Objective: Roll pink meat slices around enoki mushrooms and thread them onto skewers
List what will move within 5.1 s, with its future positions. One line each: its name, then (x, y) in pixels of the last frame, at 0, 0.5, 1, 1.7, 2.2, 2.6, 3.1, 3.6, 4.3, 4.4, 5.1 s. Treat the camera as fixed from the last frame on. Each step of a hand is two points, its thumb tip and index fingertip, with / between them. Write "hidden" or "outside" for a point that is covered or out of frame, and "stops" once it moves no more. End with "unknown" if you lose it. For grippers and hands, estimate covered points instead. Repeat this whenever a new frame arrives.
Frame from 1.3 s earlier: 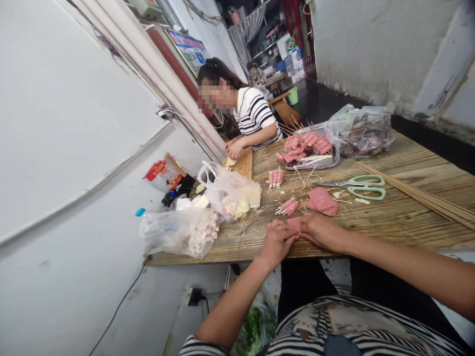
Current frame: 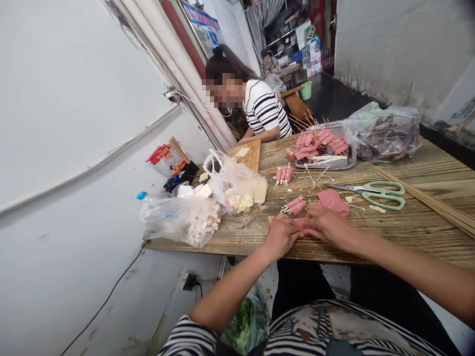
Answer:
left hand: (307, 233)/(305, 235) (304, 231)/(305, 228) (303, 233)/(305, 236) (304, 232)/(304, 231) (304, 228)/(304, 231) (303, 226)/(305, 229) (304, 224)/(302, 224) (303, 231)/(303, 233) (303, 233)/(303, 227) (303, 231)/(304, 230) (304, 225)/(302, 226)
right hand: (303, 231)/(304, 233) (299, 231)/(305, 236) (303, 230)/(309, 235) (299, 228)/(306, 233) (301, 229)/(302, 234) (300, 225)/(303, 229) (296, 224)/(302, 229) (300, 230)/(304, 234) (300, 229)/(307, 232) (301, 229)/(307, 232) (307, 220)/(308, 220)

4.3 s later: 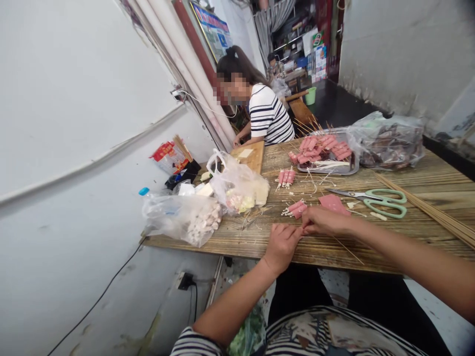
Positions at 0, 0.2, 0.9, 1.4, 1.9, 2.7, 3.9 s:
pink meat slice rolled around enoki: (299, 228) (300, 228) (302, 225) (275, 225) (279, 218) (285, 208) (286, 208)
left hand: (303, 236)/(304, 230) (303, 234)/(304, 233) (304, 228)/(303, 229) (280, 226)/(282, 223) unknown
right hand: (300, 232)/(308, 236) (302, 231)/(307, 235) (308, 223)/(308, 223) (339, 234)/(334, 235) (349, 251)/(343, 248) (346, 248)/(341, 251) (347, 245)/(340, 249)

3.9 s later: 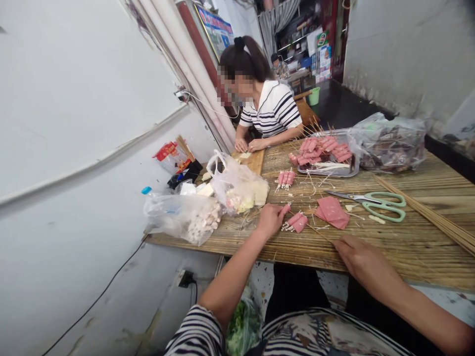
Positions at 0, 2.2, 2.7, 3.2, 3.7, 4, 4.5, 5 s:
left hand: (291, 207)/(287, 217) (294, 220)/(288, 210) (296, 222)/(290, 210) (295, 223)/(288, 210) stops

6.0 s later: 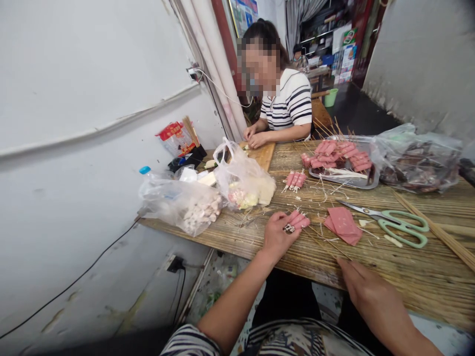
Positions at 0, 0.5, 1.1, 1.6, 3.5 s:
row of meat and enoki rolls: (300, 222) (300, 221) (299, 221) (299, 222) (293, 177)
bamboo skewer: (338, 251) (334, 248) (324, 241) (313, 235) hidden
left hand: (298, 228)/(296, 218) (297, 227)/(296, 219) (297, 226)/(296, 218) (296, 227)/(296, 220) (281, 226)/(280, 212)
right hand: (351, 275)/(338, 259) (348, 271)/(334, 256) (342, 262)/(327, 249) (331, 252)/(318, 247) (297, 220)/(285, 216)

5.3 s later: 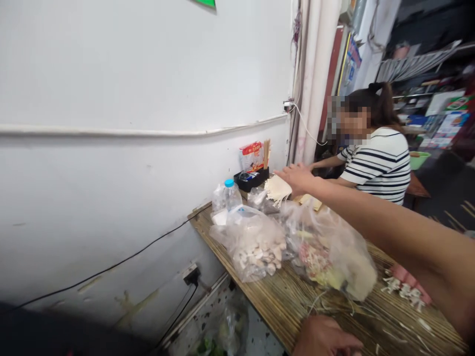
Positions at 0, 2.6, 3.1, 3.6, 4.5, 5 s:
large bunch of enoki mushrooms: (278, 188) outside outside outside outside outside
clear plastic mushroom wrapper: (261, 199) (297, 185) (286, 195) (271, 210) stops
left hand: outside/(362, 349) (314, 195)/(303, 191) unknown

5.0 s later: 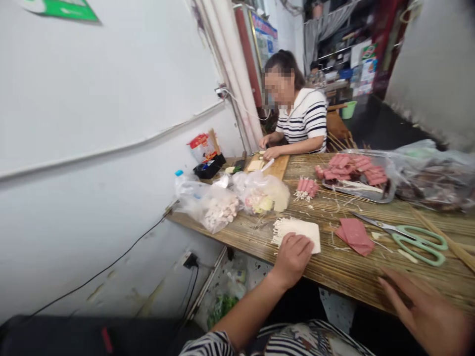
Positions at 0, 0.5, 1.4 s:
left hand: (311, 253)/(315, 247) (311, 253)/(315, 245) (314, 267)/(311, 266)

